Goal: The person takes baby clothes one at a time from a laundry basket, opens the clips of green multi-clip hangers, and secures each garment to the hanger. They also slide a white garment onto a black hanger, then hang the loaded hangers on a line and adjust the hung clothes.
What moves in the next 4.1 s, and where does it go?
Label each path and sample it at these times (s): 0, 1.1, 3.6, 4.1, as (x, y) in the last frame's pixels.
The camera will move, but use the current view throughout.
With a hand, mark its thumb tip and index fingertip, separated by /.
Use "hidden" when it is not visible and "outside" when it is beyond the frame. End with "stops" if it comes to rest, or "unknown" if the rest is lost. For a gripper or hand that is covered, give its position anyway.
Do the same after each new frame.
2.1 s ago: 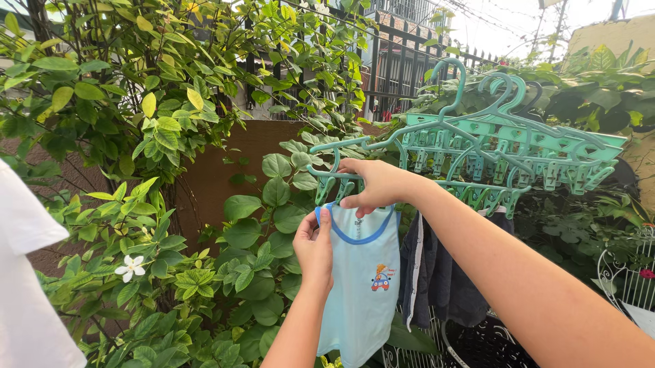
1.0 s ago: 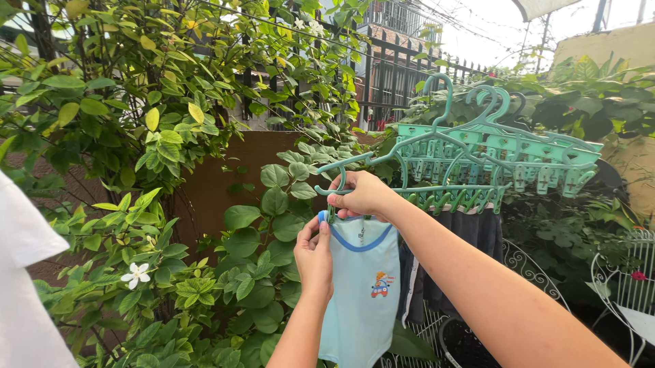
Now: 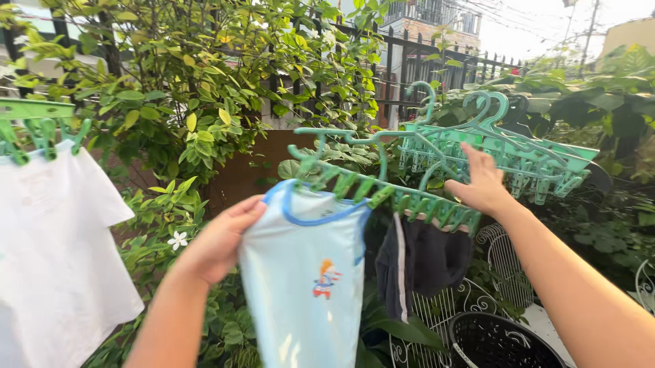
white speckled baby shirt: hidden hidden outside (538, 354)
white knotted baby hat with yellow prints: hidden hidden outside (570, 331)
left hand: (263, 207)/(281, 202) outside/(486, 359) (499, 353)/(493, 352) (563, 296)/(551, 296)
right hand: (444, 187)/(459, 147) (548, 360)/(536, 342) outside (580, 360)/(612, 334)

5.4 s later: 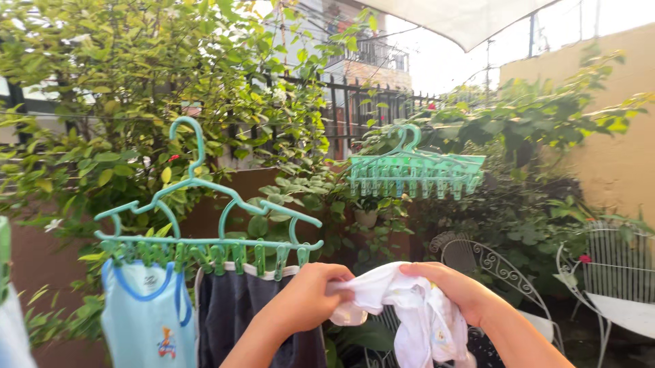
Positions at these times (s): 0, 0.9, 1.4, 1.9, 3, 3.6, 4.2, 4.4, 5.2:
white speckled baby shirt: (399, 307) (391, 305) (410, 265) (405, 242) (405, 261) (415, 263) (439, 268) stops
white knotted baby hat with yellow prints: (445, 327) (453, 291) (464, 267) (473, 217) (466, 229) (467, 231) (459, 229) (464, 218) (468, 219)
teal hanger with mint clips: (411, 169) (411, 169) (411, 169) (402, 170) (399, 176) (401, 175) (406, 172) (401, 172) (401, 171)
left hand: (350, 298)/(352, 285) (411, 270)/(395, 254) (401, 215)/(400, 220) (418, 205)/(409, 203) (419, 214)/(414, 214) (427, 209)/(416, 210) (444, 207)/(440, 203) (444, 216)/(441, 208) (442, 214)/(439, 216)
right hand: (405, 269)/(395, 277) (423, 256)/(413, 260) (436, 227)/(437, 230) (449, 182)/(466, 181) (438, 209)/(444, 200) (439, 207)/(445, 197) (430, 195)/(435, 185) (448, 196)/(455, 195) (450, 202)/(444, 193)

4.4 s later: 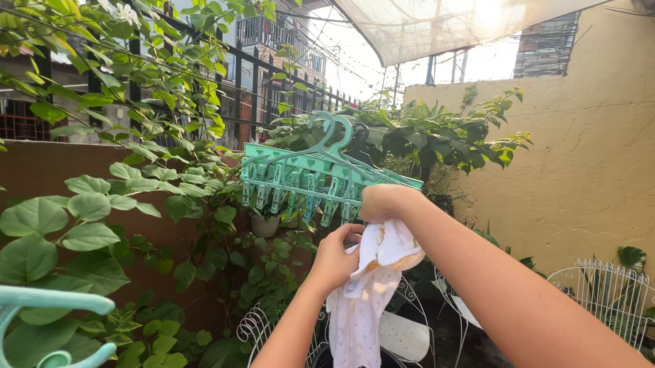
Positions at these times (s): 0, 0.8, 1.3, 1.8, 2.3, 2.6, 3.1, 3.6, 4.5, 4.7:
white speckled baby shirt: (356, 312) (352, 313) (366, 319) (362, 312) (361, 308) (350, 302) (367, 311) (364, 302) (374, 292) (379, 295)
white knotted baby hat with yellow prints: (387, 247) (392, 250) (396, 253) (389, 253) (381, 249) (377, 249) (383, 254) (365, 243) (362, 241) (371, 240)
left hand: (366, 246)/(362, 234) (363, 242)/(357, 243) (360, 237)/(350, 244) (359, 226)/(355, 227) (331, 255)/(332, 252) (343, 233)/(334, 238) (346, 226)/(334, 225) (338, 232)/(331, 214) (333, 259)/(322, 243) (363, 287)/(333, 253)
right hand: (371, 217)/(377, 216) (374, 227)/(366, 213) (382, 229)/(371, 214) (351, 223)/(358, 203) (353, 221)/(360, 201) (353, 221)/(364, 206) (356, 227)/(367, 206) (329, 205)/(337, 189) (336, 222)/(338, 200) (343, 223)/(345, 197)

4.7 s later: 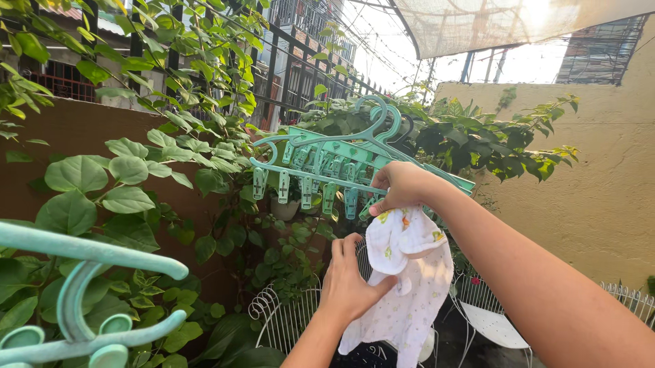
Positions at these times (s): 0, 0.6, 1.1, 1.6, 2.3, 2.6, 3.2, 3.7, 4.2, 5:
white speckled baby shirt: (404, 294) (382, 293) (389, 300) (392, 290) (385, 282) stops
white knotted baby hat with yellow prints: (401, 237) (404, 236) (397, 237) (400, 235) (386, 328) (364, 350) outside outside (320, 339) (284, 257)
teal hanger with mint clips: (353, 169) (351, 171) (351, 172) (354, 174) (324, 169) (324, 169) (324, 169) (324, 169) (324, 169) (335, 163)
left hand: (390, 285)/(362, 245) (351, 223)/(349, 223) (355, 215)/(356, 220) (360, 218)/(359, 218) (376, 273)/(374, 271) (382, 301)/(375, 297) (373, 365)/(382, 362) outside (341, 280)/(329, 272) (306, 211)/(299, 206)
right hand: (375, 216)/(379, 189) (377, 217)/(380, 191) (375, 218)/(381, 194) (376, 217)/(380, 195) (386, 271)/(377, 268) (383, 356)/(372, 352) outside outside (351, 286)/(348, 277) (317, 181)/(324, 164)

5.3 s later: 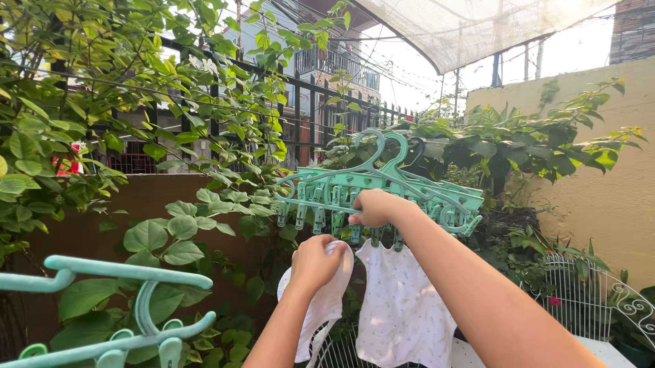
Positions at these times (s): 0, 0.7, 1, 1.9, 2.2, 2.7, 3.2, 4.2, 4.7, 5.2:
white knotted baby hat with yellow prints: (319, 291) (342, 305) (342, 303) (345, 299) (350, 295) (339, 299) (339, 291) (329, 289) (328, 284) (328, 280)
left hand: (343, 246)/(336, 244) (354, 240)/(338, 239) (351, 230)/(330, 227) (348, 253)/(340, 251) (346, 245)/(340, 243) (342, 238)/(333, 244) (328, 254)/(325, 256) (314, 254)/(305, 233) (301, 244)/(289, 236) (293, 257)/(274, 259)
right hand: (351, 223)/(355, 210) (365, 232)/(361, 219) (368, 233)/(357, 213) (358, 237)/(349, 222) (362, 239)/(354, 224) (329, 229)/(336, 216) (334, 229)/(349, 224) (311, 231)/(313, 212) (315, 231)/(316, 214) (323, 239)/(317, 216)

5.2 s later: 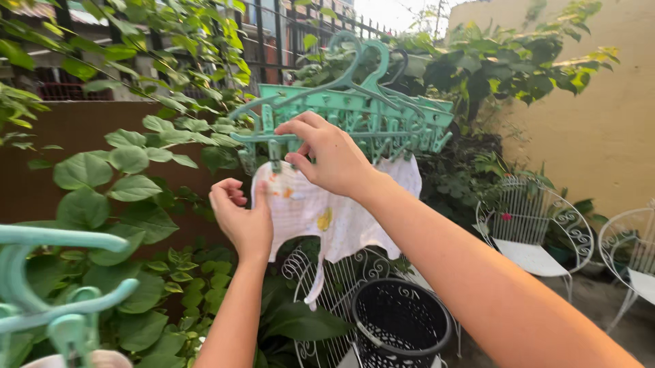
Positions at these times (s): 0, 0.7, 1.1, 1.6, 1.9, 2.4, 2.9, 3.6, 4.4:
pale baby hat with gray prints: hidden hidden (404, 365) (404, 365) (404, 365) outside (433, 289) (455, 331) (362, 289)
left hand: (262, 184)/(240, 187) (394, 349)/(387, 348) (408, 350)/(404, 344) (407, 364)/(404, 363) outside outside (435, 291)/(432, 290) (452, 293)/(444, 293) (313, 218)/(315, 218)
right hand: (293, 162)/(284, 137) (486, 356)/(478, 347) (467, 367)/(460, 359) (440, 332)/(437, 329) (420, 338)/(416, 334) (418, 342)/(414, 335) (418, 320)/(434, 294) (445, 324)/(437, 304) (361, 233)/(346, 242)

